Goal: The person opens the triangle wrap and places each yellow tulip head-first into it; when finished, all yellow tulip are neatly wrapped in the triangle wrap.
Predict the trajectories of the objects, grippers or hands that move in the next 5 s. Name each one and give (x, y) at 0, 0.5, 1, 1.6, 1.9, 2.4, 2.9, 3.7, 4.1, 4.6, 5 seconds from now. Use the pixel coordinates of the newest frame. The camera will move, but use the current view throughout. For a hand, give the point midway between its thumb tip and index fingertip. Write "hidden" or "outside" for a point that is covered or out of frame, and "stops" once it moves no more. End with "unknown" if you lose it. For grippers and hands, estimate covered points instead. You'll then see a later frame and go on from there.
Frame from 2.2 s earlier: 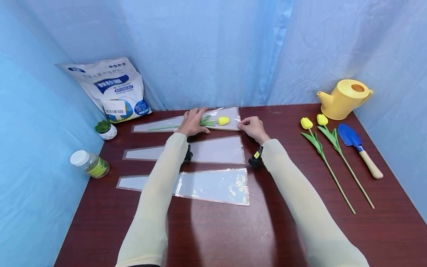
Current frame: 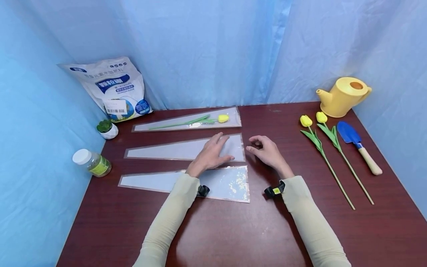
left hand: (234, 146) (238, 159) (240, 165) unknown
right hand: (251, 144) (250, 149) (249, 149) (247, 154) (244, 150) (244, 141) (243, 140) (240, 139) (240, 142) (240, 143) (244, 145)

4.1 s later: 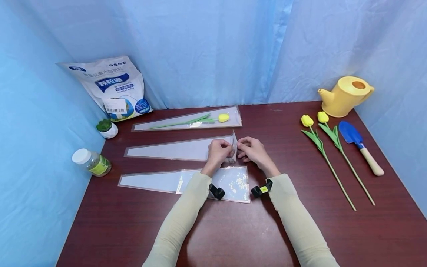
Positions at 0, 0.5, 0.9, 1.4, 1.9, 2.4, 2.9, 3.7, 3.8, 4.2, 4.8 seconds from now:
right hand: (241, 142) (240, 143) (244, 145) (248, 149) (247, 147) (261, 143) (286, 141) (325, 150) (326, 153) (329, 160) (327, 161)

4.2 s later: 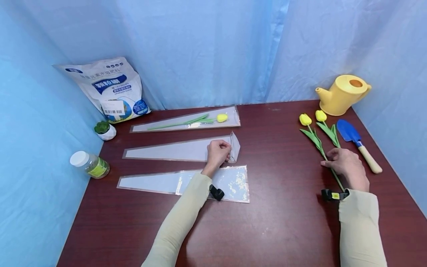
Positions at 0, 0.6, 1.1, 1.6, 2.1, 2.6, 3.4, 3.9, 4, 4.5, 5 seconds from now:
yellow tulip with green stem: (325, 157) (325, 157) (322, 156) (315, 153) (308, 151) (306, 148) (305, 145) (304, 145) (305, 145) (305, 144) (295, 138)
right hand: (327, 159) (325, 159) (321, 156) (316, 155) (310, 152) (306, 150) (303, 145) (302, 145) (302, 144) (301, 143) (292, 138)

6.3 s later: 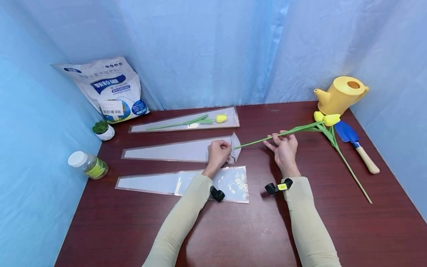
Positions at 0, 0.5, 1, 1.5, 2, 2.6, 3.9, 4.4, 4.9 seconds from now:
yellow tulip with green stem: (286, 133) (283, 135) (274, 135) (271, 136) (265, 137) (257, 138) (254, 139) (247, 140) (244, 141)
left hand: (234, 147) (237, 145) (239, 144) (239, 143) stops
right hand: (280, 133) (278, 135) (271, 134) (272, 130) (277, 130) (268, 133) (273, 133) (266, 134) (263, 134)

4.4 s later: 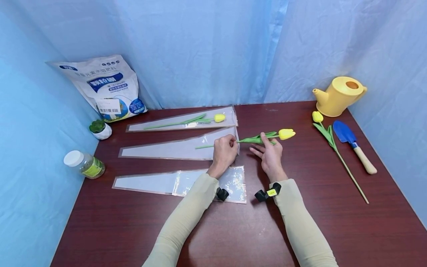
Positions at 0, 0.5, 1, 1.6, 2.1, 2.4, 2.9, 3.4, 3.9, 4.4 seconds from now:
yellow tulip with green stem: (246, 140) (242, 141) (239, 140) (238, 140) (229, 141) (231, 142) (224, 143) (224, 143) (217, 144) (216, 144)
right hand: (264, 134) (261, 134) (263, 136) (264, 135) (258, 136) (261, 136) (253, 138) (257, 137) (250, 138) (250, 139)

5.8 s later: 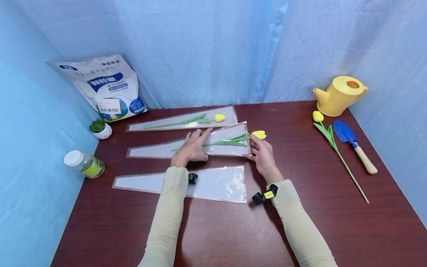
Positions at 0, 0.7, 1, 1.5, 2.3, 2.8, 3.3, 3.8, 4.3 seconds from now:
yellow tulip with green stem: (220, 143) (220, 143) (219, 143) (213, 144) (205, 145) (199, 146) (194, 146) (188, 146) (188, 144)
right hand: (254, 136) (263, 133) (264, 134) (260, 134) (255, 134) (251, 136) (249, 139) (245, 145) (244, 146)

